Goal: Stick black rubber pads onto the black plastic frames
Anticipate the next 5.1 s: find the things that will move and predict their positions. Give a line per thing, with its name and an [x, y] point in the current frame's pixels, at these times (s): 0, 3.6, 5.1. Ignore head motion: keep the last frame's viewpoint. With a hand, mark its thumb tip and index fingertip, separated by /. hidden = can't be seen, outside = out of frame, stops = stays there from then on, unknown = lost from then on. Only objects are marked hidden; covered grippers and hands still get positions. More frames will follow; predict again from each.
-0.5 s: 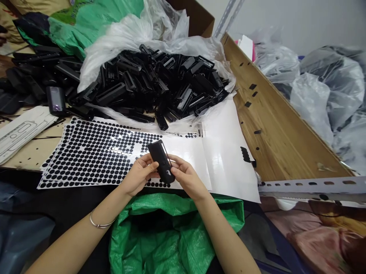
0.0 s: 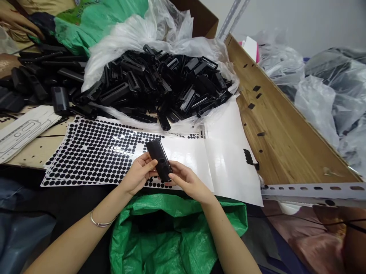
black plastic frame: [160, 160] [161, 148] [150, 155]
left hand: [160, 159]/[159, 155] [167, 160]/[160, 142] [152, 166]/[153, 155]

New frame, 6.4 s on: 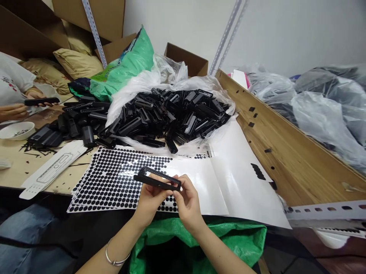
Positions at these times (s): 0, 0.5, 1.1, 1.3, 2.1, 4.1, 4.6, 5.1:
black plastic frame: [158, 180] [155, 173] [183, 232] [177, 216] hidden hidden hidden hidden
black plastic frame: [170, 145] [170, 145] [179, 144] [183, 145] [187, 181] [161, 165] [175, 172] [171, 174]
left hand: [174, 189]/[165, 187] [158, 180]/[160, 176] [179, 272]/[192, 222] [178, 253]/[188, 200] [173, 195]/[172, 176] [158, 160]/[160, 153] [180, 172]/[176, 166] [176, 173]/[174, 169]
right hand: [174, 187]/[173, 190] [178, 162]/[171, 160] [178, 157]/[176, 149] [184, 160]/[182, 151] [194, 173]/[203, 177] unknown

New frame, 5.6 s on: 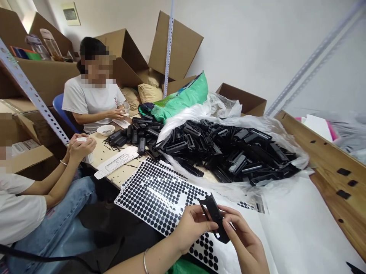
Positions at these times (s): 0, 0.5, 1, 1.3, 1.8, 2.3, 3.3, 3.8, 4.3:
black plastic frame: [214, 218] [215, 219] [210, 214] [210, 215] [224, 234] [225, 248] [207, 230] [185, 214] [181, 214]
black oval rubber pad: hidden hidden hidden hidden hidden hidden hidden [332, 263] outside
left hand: [224, 225]/[218, 217] [222, 227]/[216, 219] [218, 228]/[213, 219] [218, 229]/[211, 222] [220, 247]/[225, 246] [227, 259]/[228, 247] [206, 225]/[208, 207] [182, 206]/[184, 192] [180, 206]/[182, 192]
right hand: [225, 218]/[220, 224] [223, 220]/[220, 225] [221, 223]/[218, 226] [219, 223]/[218, 226] [214, 249]/[217, 226] [228, 254]/[222, 224] outside [332, 269]/[333, 272] outside/[354, 270]

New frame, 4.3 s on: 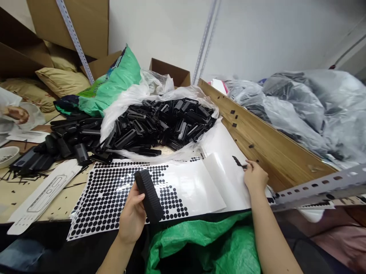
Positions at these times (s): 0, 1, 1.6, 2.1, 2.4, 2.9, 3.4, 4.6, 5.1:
black plastic frame: [149, 196] [182, 192] [182, 189] [184, 193] [184, 194] [186, 195] [183, 194] [183, 192] [169, 185]
black oval rubber pad: [244, 167] [196, 183] [189, 184] [183, 182] [183, 184] [188, 184] [183, 185] [181, 186] hidden
left hand: [144, 191]/[144, 176] [175, 184]/[173, 176] [176, 189]/[176, 185] [179, 190]/[179, 186] [184, 194]/[183, 192] [184, 195]/[184, 192] [183, 194]/[181, 191] [181, 196]/[179, 188] [163, 176]/[164, 182]
right hand: [250, 164]/[245, 161] [200, 178]/[199, 181] [191, 182]/[191, 182] [189, 187]/[189, 193] [187, 188]/[188, 192] [190, 187]/[191, 193] [186, 188]/[186, 193] [184, 189]/[188, 196] [169, 202]/[162, 185]

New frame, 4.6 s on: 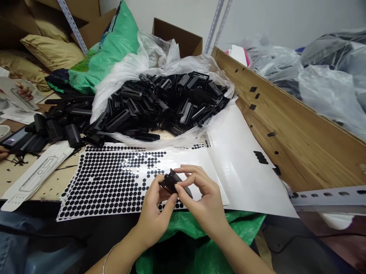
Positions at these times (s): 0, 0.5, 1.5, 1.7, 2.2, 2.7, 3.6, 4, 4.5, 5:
black plastic frame: [176, 185] [162, 175] [137, 165] [135, 166] [149, 177] hidden hidden hidden hidden hidden
black plastic frame: [146, 136] [146, 136] [146, 136] [146, 136] [146, 136] [149, 134] [148, 158] [155, 168] [169, 170] [166, 168]
left hand: [174, 190]/[174, 179] [154, 165]/[157, 171] [123, 158]/[131, 158] [119, 157]/[128, 159] [148, 179]/[146, 166] [185, 257]/[181, 231] [144, 158]/[142, 159] [149, 161]/[153, 160] [167, 171]/[163, 163] [167, 174]/[162, 168]
right hand: [178, 183]/[182, 191] [161, 194]/[153, 176] [157, 190]/[154, 173] [155, 191]/[154, 174] [176, 193]/[173, 180] [159, 139]/[158, 133] [165, 179]/[163, 173] [175, 177]/[171, 180] [178, 172]/[178, 175] [172, 172]/[173, 175]

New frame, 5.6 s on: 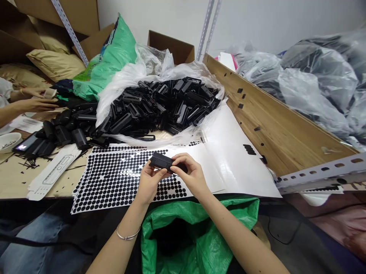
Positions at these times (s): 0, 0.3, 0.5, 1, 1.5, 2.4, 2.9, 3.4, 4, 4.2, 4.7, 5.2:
black plastic frame: [166, 164] [169, 164] [171, 166] [171, 171] [176, 173] [180, 177] [176, 176] [178, 178] [181, 172] stops
black oval rubber pad: hidden hidden hidden hidden hidden [257, 156] [288, 139] [201, 160] [184, 166] [184, 167] stops
left hand: [168, 167]/[162, 162] [170, 170]/[162, 163] [169, 170]/[161, 164] [166, 169]/[161, 162] [172, 169]/[167, 164] [178, 173]/[172, 167] [175, 170]/[170, 166] [180, 173]/[175, 166] [186, 176]/[183, 172] [185, 175]/[182, 173] [185, 175]/[180, 172] [186, 176]/[178, 174]
right hand: [171, 166]/[174, 160] [173, 169]/[171, 151] [171, 169]/[166, 163] [243, 151]/[246, 150] [253, 154]/[253, 155] [253, 156]/[253, 155] [306, 140]/[290, 135] [204, 164]/[207, 159] [188, 167]/[189, 172] [187, 166]/[188, 171] [186, 166]/[187, 170] [184, 166]/[185, 170]

